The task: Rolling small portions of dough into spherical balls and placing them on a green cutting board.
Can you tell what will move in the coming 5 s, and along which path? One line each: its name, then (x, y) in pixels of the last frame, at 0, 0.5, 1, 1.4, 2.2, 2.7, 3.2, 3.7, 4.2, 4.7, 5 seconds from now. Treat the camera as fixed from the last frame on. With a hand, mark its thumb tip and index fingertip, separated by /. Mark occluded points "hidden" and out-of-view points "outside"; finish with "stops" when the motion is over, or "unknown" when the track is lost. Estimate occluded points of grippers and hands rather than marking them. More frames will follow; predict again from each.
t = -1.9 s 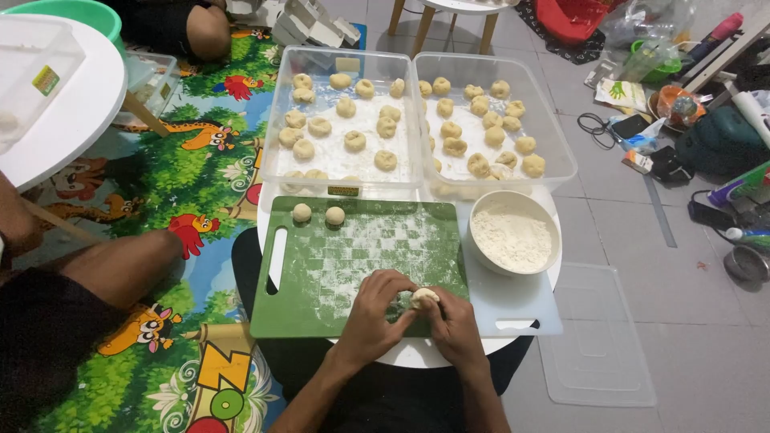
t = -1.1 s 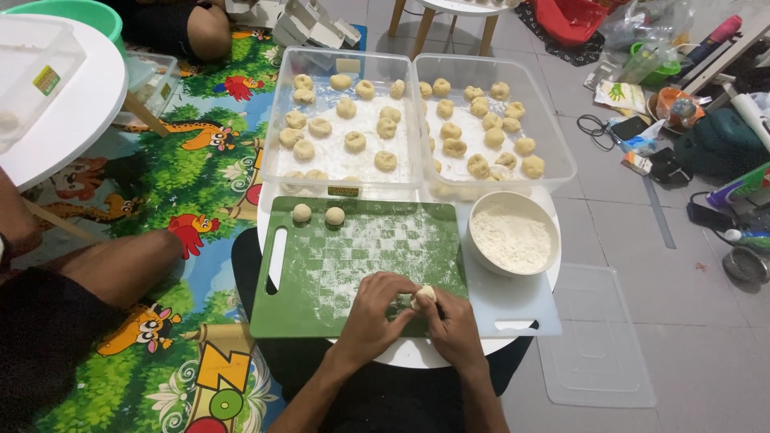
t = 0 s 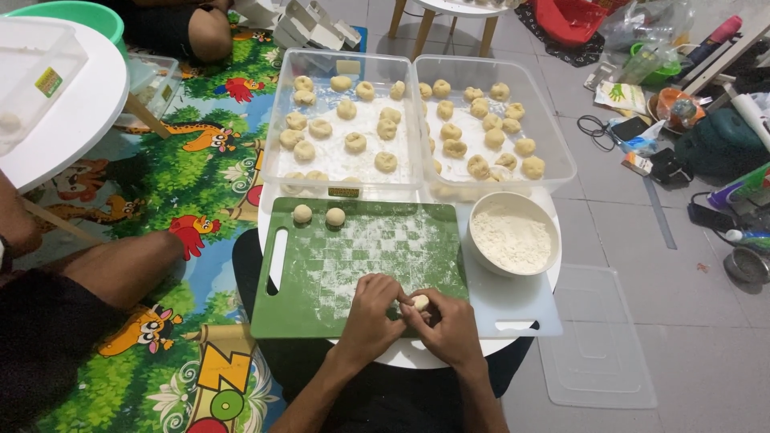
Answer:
left hand: (425, 313)/(405, 306) (424, 310)/(414, 299) (427, 319)/(421, 286) (421, 309)/(409, 303) (420, 308)/(403, 304) (417, 306)/(407, 295) (422, 310)/(420, 282) (421, 309)/(412, 281) (416, 302)/(414, 278) (423, 308)/(413, 299) (419, 309)/(414, 292)
right hand: (403, 309)/(407, 303) (417, 301)/(408, 307) (421, 300)/(415, 309) (407, 308)/(410, 297) (405, 309)/(419, 318) (413, 299)/(408, 298) (421, 299)/(415, 303) (415, 305)/(420, 292) (418, 307)/(426, 281) (417, 311)/(423, 291) (414, 313)/(421, 292)

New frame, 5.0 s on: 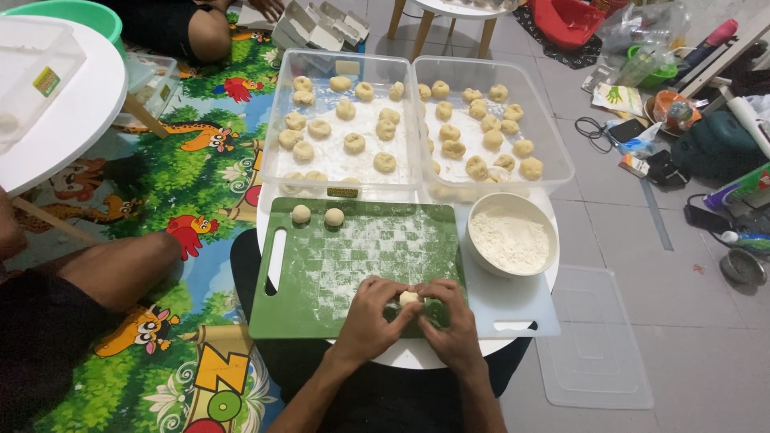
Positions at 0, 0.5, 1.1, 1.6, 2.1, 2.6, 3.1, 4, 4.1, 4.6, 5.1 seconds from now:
small pale dough ball: (409, 298) (410, 308) (402, 317) (407, 305) (410, 311) (405, 310) (402, 308) (402, 309) (408, 307) (402, 312) (408, 306)
left hand: (418, 308)/(414, 292) (427, 317)/(415, 307) (419, 318)/(410, 320) (425, 311)/(418, 300) (432, 322)/(419, 308) (421, 319)/(417, 303) (412, 314)/(408, 313) (418, 314)/(412, 313) (427, 317)/(416, 311) (415, 317)/(411, 318) (417, 313)/(416, 309)
right hand: (413, 313)/(420, 292) (408, 315)/(413, 294) (400, 327)/(404, 305) (411, 316)/(411, 293) (404, 319)/(419, 309) (400, 321)/(405, 297) (402, 326)/(405, 297) (405, 318)/(408, 297) (415, 315)/(416, 301) (408, 319)/(405, 299) (405, 320)/(410, 288)

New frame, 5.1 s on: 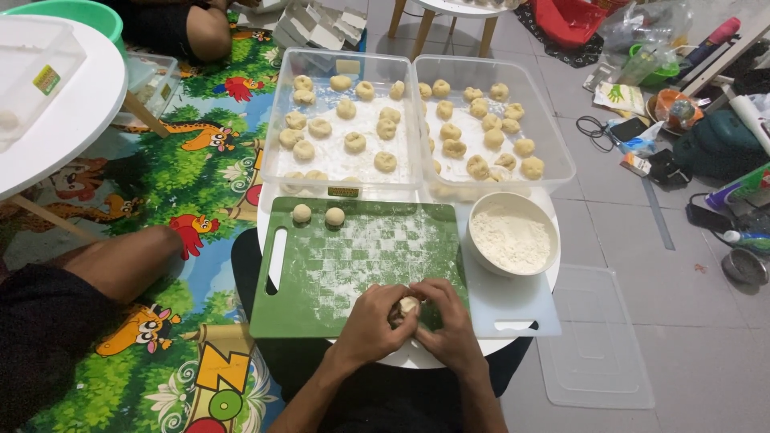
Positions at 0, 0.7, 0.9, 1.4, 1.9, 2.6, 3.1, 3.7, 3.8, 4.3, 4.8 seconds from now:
left hand: (418, 312)/(417, 308) (418, 316)/(405, 308) (433, 320)/(410, 310) (426, 317)/(417, 306) (432, 319)/(417, 307) (416, 310)/(412, 313) (414, 308)/(413, 314) (413, 311)/(407, 319) (421, 316)/(410, 322) (417, 316)/(410, 319) (416, 315)/(401, 323)
right hand: (406, 319)/(411, 287) (405, 323)/(406, 291) (409, 317)/(419, 302) (413, 312)/(413, 297) (415, 313)/(415, 298) (404, 318)/(408, 289) (402, 324)/(410, 294) (402, 325)/(406, 298) stops

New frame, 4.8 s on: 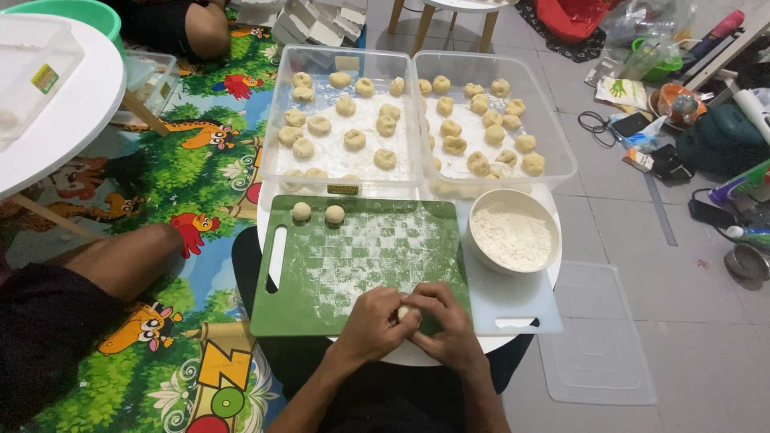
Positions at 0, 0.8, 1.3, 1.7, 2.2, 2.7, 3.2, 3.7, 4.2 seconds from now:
small pale dough ball: (404, 313) (407, 320) (410, 329) (414, 339) hidden hidden hidden hidden (425, 339)
left hand: (416, 313)/(402, 320) (411, 316)/(425, 285) (393, 295)/(439, 282) (409, 291)/(446, 270) (392, 282)/(431, 251) (396, 298)/(436, 274) (413, 300)/(442, 271) (428, 283)/(429, 277) (400, 304)/(433, 279)
right hand: (402, 325)/(404, 298) (413, 307)/(402, 255) (396, 334)/(391, 249) (415, 362)/(406, 262) (395, 408)/(377, 302) (407, 369)/(397, 272) (410, 389)/(382, 283) (399, 416)/(361, 319) (420, 382)/(394, 280)

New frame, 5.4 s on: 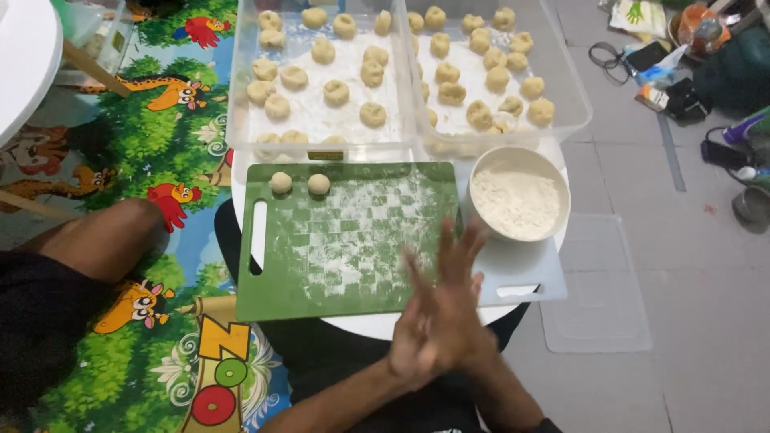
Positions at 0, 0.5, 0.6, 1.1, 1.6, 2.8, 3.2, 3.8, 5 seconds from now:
small pale dough ball: hidden hidden (401, 322) (419, 325) hidden (410, 308) hidden hidden hidden
left hand: (406, 273)/(456, 265) (435, 249)/(430, 241) (406, 250)/(440, 224) (413, 271)/(465, 265) (386, 287)/(408, 237) (353, 265)/(402, 216) (403, 276)/(453, 240) (358, 250)/(409, 207) (412, 301)/(414, 243)
right hand: (418, 367)/(403, 257) (377, 404)/(344, 295) (394, 372)/(371, 264) (408, 366)/(393, 251) (374, 417)/(347, 305) (403, 381)/(412, 249) (407, 393)/(400, 278) (396, 397)/(388, 277) (407, 343)/(390, 233)

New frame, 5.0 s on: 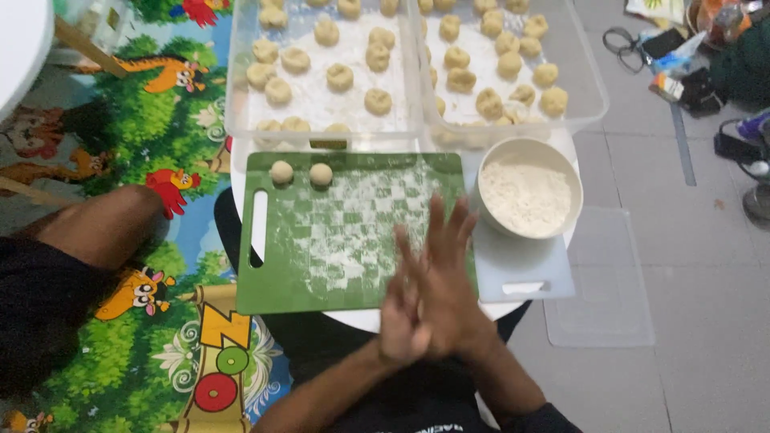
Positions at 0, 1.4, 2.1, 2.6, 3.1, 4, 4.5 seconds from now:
left hand: (416, 303)/(418, 242) (363, 356)/(354, 249) (363, 240)/(416, 197) (416, 275)/(448, 222) (371, 231)/(422, 195) (397, 243)/(438, 213) (378, 249)/(416, 212)
right hand: (412, 353)/(396, 237) (396, 348)/(373, 224) (390, 309)/(380, 214) outside/(347, 303) (370, 378)/(357, 268) (409, 344)/(391, 235) (386, 401)/(366, 277)

